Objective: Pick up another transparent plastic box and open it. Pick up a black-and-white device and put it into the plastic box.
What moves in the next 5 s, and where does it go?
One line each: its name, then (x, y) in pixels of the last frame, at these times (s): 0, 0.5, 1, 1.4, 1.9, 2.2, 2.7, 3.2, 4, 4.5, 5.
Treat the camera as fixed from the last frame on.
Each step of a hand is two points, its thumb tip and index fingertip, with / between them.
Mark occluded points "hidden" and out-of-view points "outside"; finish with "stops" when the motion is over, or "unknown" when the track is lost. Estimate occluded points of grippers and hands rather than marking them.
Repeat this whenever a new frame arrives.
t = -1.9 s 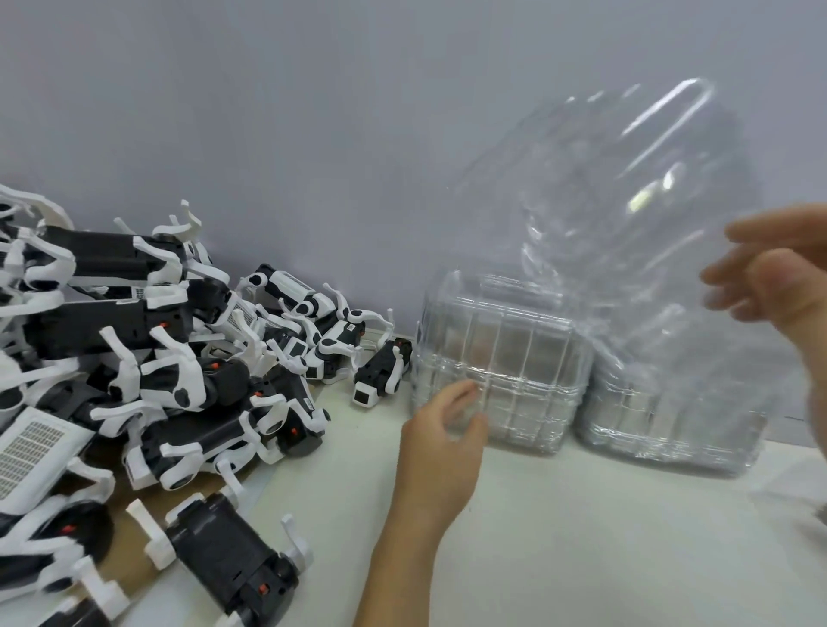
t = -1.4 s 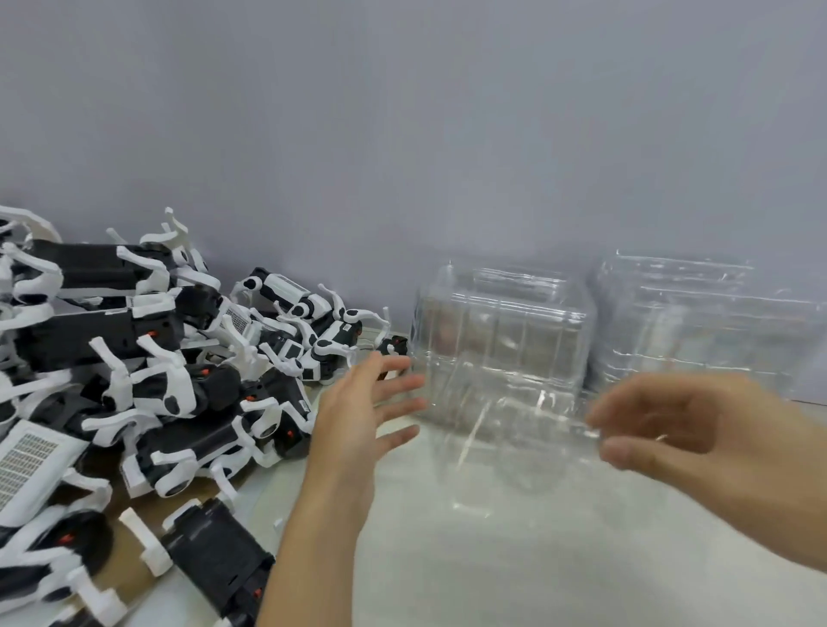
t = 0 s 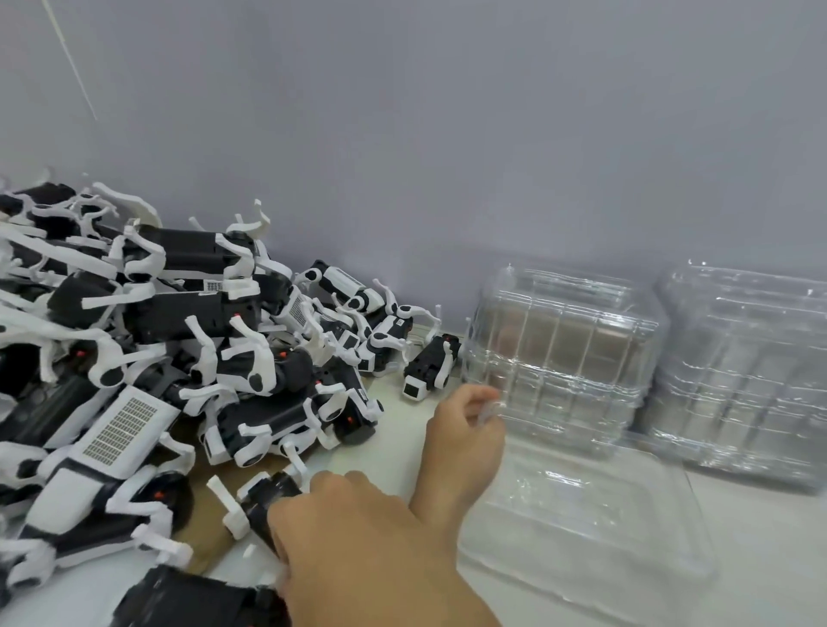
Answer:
clear plastic clamshell box: (581, 517) (594, 521) (585, 518) (584, 519) (584, 519) (584, 519) (584, 519) (584, 519) (603, 528) (594, 521) (598, 513)
black-and-white robot dog: hidden hidden (570, 406) (612, 418) (551, 372) (537, 329) (618, 359) (753, 349) (639, 385) (568, 435) (574, 426)
left hand: (494, 411)/(504, 388) (490, 414)/(503, 388) (492, 424)/(515, 391) (497, 386)/(503, 361) (494, 330)/(510, 319) (482, 325)/(486, 324) (595, 346)/(569, 348) (527, 421)/(503, 384) (496, 417)/(520, 402) (498, 422)/(521, 411) (502, 415)/(527, 406)

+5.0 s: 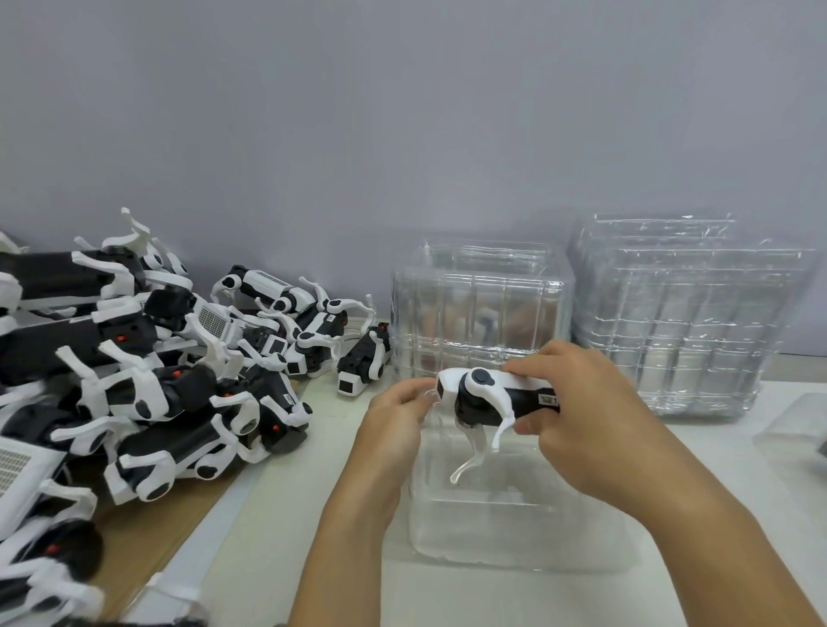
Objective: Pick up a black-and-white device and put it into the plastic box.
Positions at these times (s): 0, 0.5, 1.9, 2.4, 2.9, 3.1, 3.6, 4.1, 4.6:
black-and-white robot dog: (498, 397) (494, 419) (499, 423) (497, 424) (497, 433) (496, 433) (495, 439) (499, 443) (486, 441)
left hand: (431, 397)/(453, 385) (442, 385)/(456, 384) (456, 381)/(456, 378) (446, 388)/(449, 381) (442, 395)/(446, 378) (441, 400)/(443, 375) (438, 421)/(446, 386) stops
right hand: (521, 417)/(499, 399) (511, 445)/(482, 405) (504, 448)/(472, 388) (505, 447)/(471, 401) (506, 452)/(476, 410) (506, 449)/(479, 403) (504, 453)/(484, 405) (510, 432)/(498, 408) (444, 477)/(445, 422)

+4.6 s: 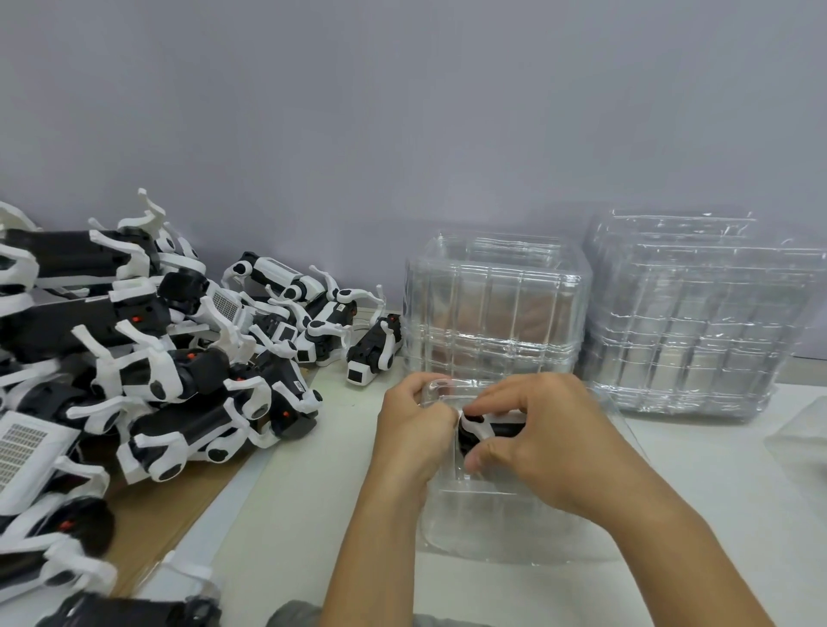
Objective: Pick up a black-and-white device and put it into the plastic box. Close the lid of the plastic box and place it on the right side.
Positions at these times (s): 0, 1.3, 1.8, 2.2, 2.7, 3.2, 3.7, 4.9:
clear plastic clamshell box: (519, 476) (523, 475) (525, 472) (522, 472) (524, 474) (528, 473) (525, 470) (537, 476)
black-and-white robot dog: (498, 433) (519, 438) (518, 436) (506, 436) (505, 437) (522, 438) (523, 439) (536, 438)
left hand: (448, 416)/(460, 376) (454, 414)/(460, 378) (448, 404)/(460, 376) (456, 376)/(466, 375) (451, 382)/(465, 375) (438, 394)/(458, 376) (443, 393)/(460, 374) (579, 433)/(559, 392)
right hand: (455, 468)/(457, 413) (554, 435)/(552, 415) (549, 427)/(539, 414) (465, 421)/(460, 389) (470, 417)/(466, 399) (556, 414)/(562, 412) (557, 401)/(560, 395) (557, 384)/(536, 381)

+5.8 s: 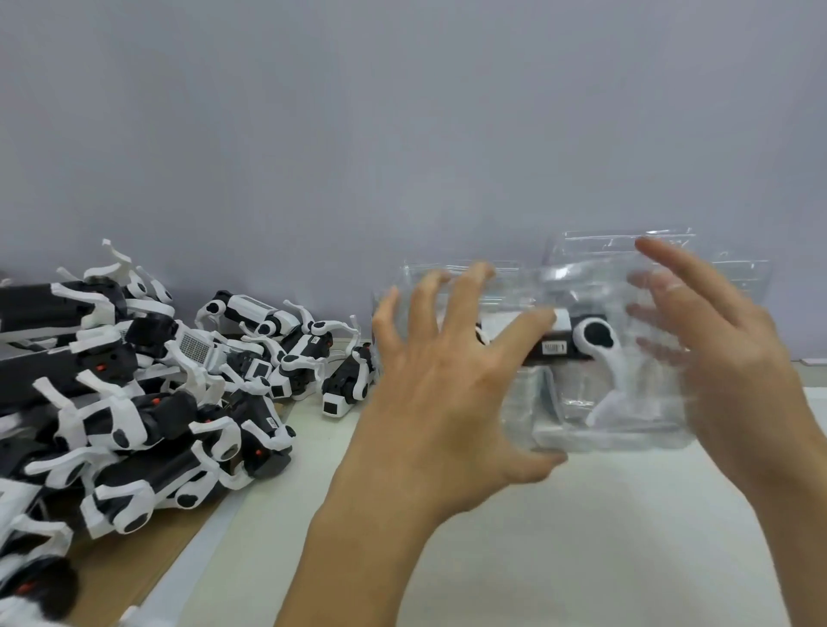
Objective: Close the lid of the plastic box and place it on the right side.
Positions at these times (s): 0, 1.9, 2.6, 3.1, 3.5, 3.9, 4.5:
clear plastic clamshell box: (569, 362) (356, 271) (388, 286) (468, 326) (468, 326) (433, 326) (457, 263)
black-and-white robot dog: (543, 341) (381, 258) (409, 280) (481, 313) (481, 317) (449, 317) (446, 274)
left hand: (559, 466)/(547, 322) (249, 265)/(369, 279) (323, 278)/(415, 285) (418, 310)/(479, 315) (413, 323)/(479, 320) (335, 315)/(422, 283) (443, 281)/(453, 248)
right hand: (662, 279)/(639, 231) (426, 311)/(415, 253) (439, 353)/(432, 328) (495, 278)/(534, 237) (491, 275)/(517, 241) (454, 281)/(484, 237) (556, 242)/(515, 206)

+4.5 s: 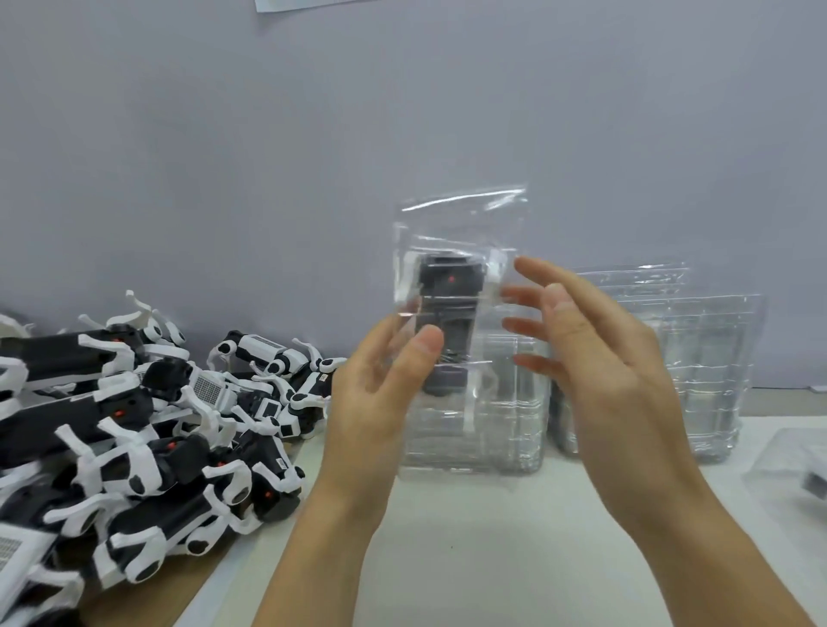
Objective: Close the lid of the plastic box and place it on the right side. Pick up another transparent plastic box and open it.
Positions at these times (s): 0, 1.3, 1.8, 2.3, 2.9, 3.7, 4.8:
clear plastic clamshell box: (459, 310) (530, 533) (548, 541) (659, 536) (735, 529) (771, 503) (771, 503)
black-and-white robot dog: (448, 321) (517, 501) (531, 502) (652, 500) (768, 497) (781, 492) (781, 492)
left hand: (446, 330)/(454, 295) (506, 430)/(479, 407) (439, 427)/(444, 476) (444, 437)/(467, 445) (393, 424)/(412, 415) (398, 419)/(395, 397) (395, 412)/(402, 402)
right hand: (549, 294)/(510, 259) (520, 387)/(508, 375) (491, 400)/(477, 396) (456, 442)/(443, 416) (550, 438)/(537, 420) (610, 350)/(611, 313) (592, 153)/(599, 113)

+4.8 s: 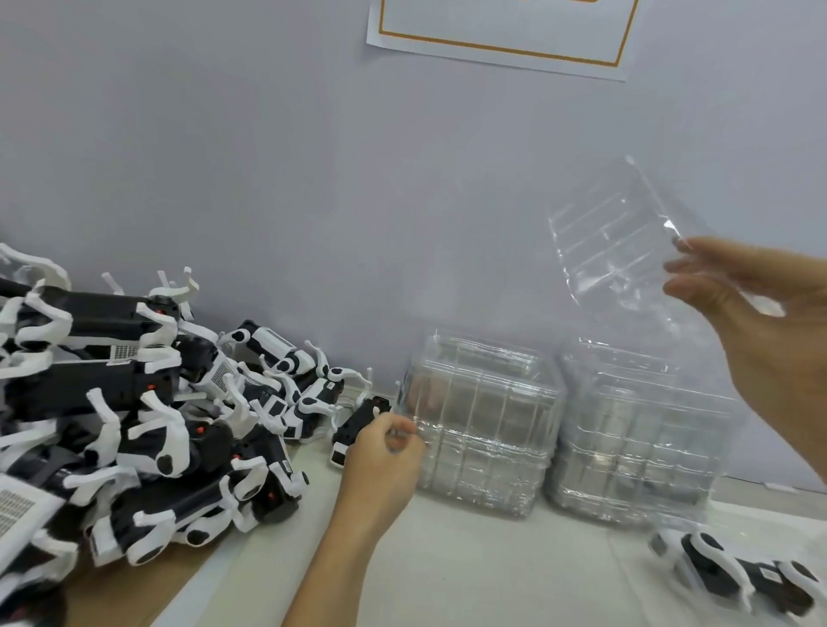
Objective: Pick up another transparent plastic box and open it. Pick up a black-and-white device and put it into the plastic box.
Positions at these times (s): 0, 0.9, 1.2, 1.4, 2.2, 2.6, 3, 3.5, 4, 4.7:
clear plastic clamshell box: (633, 252) (519, 419) (558, 471) (537, 496) (489, 567) (494, 565) (496, 565) (504, 575) stops
black-and-white robot dog: (358, 427) (358, 427) (358, 427) (358, 427) (358, 427) (376, 416) (365, 426) (365, 345) (440, 409) (545, 439)
left hand: (411, 436)/(421, 429) (432, 388)/(428, 334) (449, 418)/(448, 359) (450, 427)/(448, 383) (381, 430)/(377, 431) (375, 418)/(382, 408) (362, 409)/(375, 413) (337, 318)/(354, 319) (387, 416)/(408, 413) (429, 484)/(433, 448)
right hand: (681, 267)/(685, 232) (531, 419)/(518, 376) (591, 424)/(578, 381) (568, 453)/(558, 429) (525, 502)/(525, 491) (528, 491)/(524, 485) (526, 491)/(521, 482) (525, 477)/(517, 460) (488, 471)/(513, 379) (529, 453)/(529, 436)

